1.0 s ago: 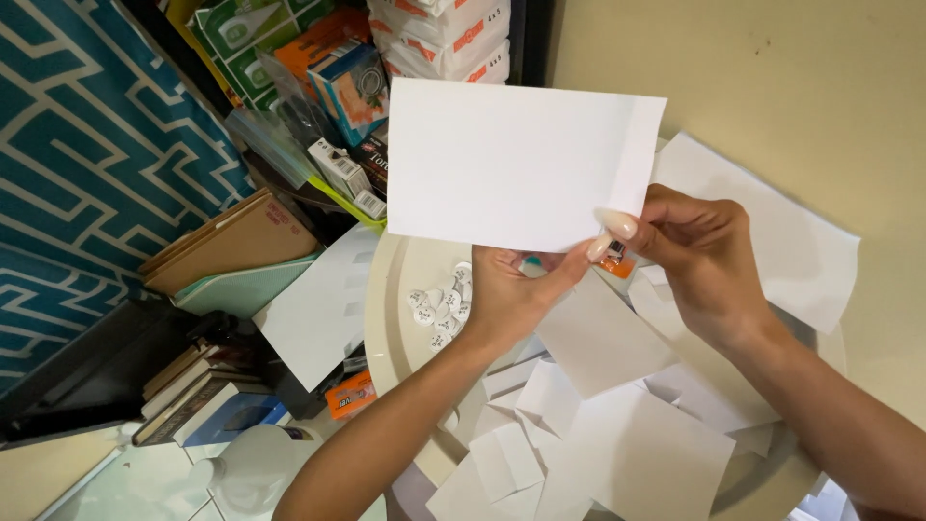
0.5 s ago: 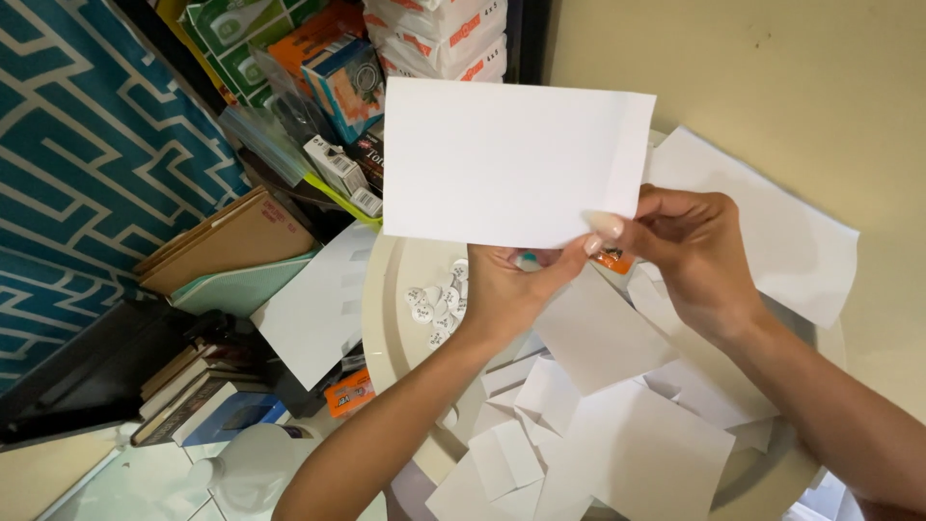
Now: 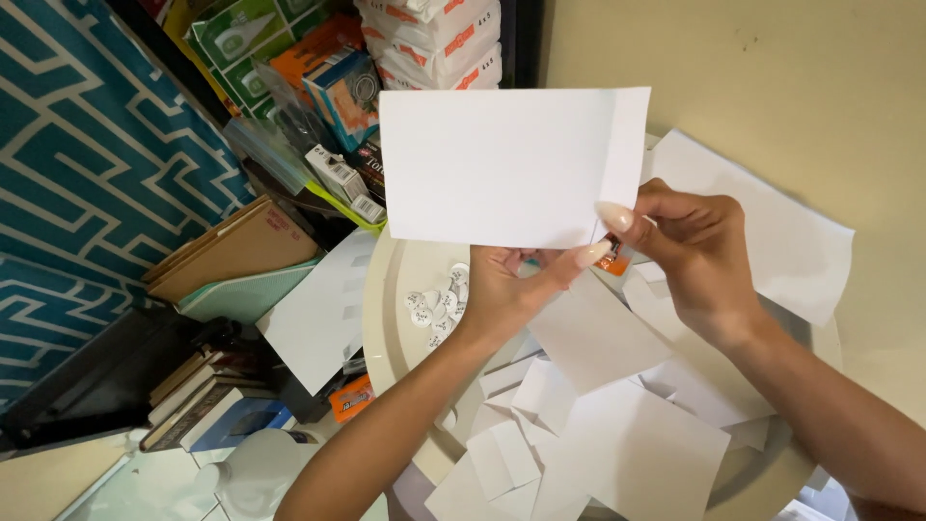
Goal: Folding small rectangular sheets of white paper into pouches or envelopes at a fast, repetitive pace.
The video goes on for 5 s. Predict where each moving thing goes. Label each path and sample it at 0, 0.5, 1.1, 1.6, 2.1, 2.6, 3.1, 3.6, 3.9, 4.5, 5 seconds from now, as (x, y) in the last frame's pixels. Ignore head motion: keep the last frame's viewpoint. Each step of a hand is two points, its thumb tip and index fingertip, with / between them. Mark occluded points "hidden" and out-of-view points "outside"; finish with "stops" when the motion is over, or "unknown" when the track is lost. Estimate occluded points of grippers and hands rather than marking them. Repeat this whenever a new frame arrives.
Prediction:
folded white paper pouch: (509, 168) (540, 175) (579, 213) (574, 278) (574, 293) (569, 311) (560, 324) (559, 344) (558, 347) (560, 346) (560, 336)
left hand: (592, 254)/(576, 249) (603, 265)/(599, 261) (584, 281)/(580, 306) (567, 244)/(571, 252) (577, 256)/(578, 266) (577, 259)/(578, 270) (582, 260)/(564, 275) (602, 281)/(586, 293) (599, 278)/(596, 288) (597, 280)/(588, 291) (587, 280)/(573, 289)
right hand: (611, 214)/(604, 231) (666, 170)/(674, 175) (692, 174)/(703, 156) (653, 194)/(622, 211) (622, 226)/(582, 203) (624, 260)/(614, 280) (604, 277)/(590, 283) (614, 313)/(621, 310) (611, 307)/(646, 317) (611, 309)/(629, 318) (606, 305)/(597, 301)

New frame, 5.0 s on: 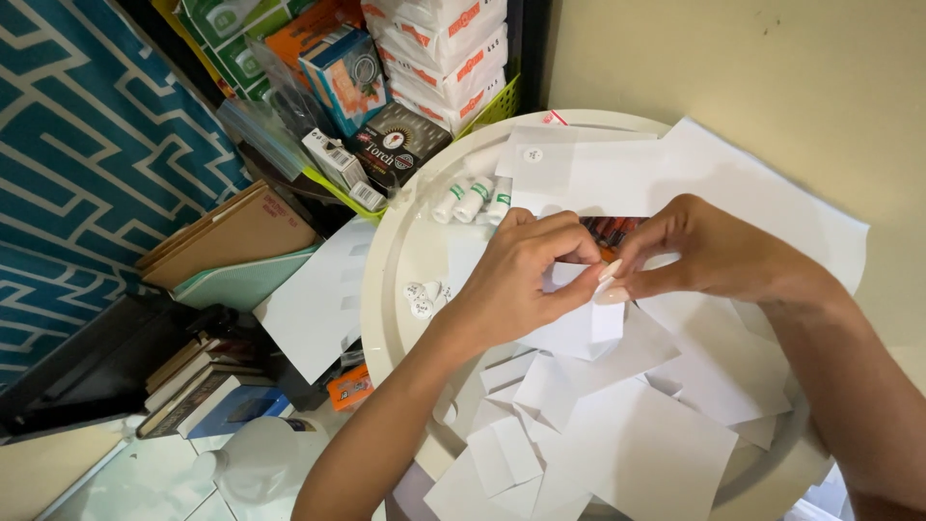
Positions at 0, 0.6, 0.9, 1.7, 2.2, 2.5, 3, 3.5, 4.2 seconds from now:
folded white paper pouch: (567, 324) (577, 300) (560, 252) (563, 259) (526, 281) (485, 322) (552, 291) (569, 283) (569, 265)
left hand: (597, 267)/(582, 276) (592, 250)/(574, 262) (541, 193)/(547, 203) (547, 196)/(553, 220) (490, 179)/(503, 231) (550, 232)/(561, 231) (518, 211)/(578, 170) (555, 203)/(570, 189) (523, 217)/(521, 204)
right hand: (614, 293)/(605, 289) (605, 267)/(591, 260) (613, 243)/(596, 204) (599, 244)/(610, 196) (586, 306)/(571, 245) (573, 317)/(560, 251) (621, 233)/(609, 228) (622, 212)/(616, 191) (620, 213)/(632, 192)

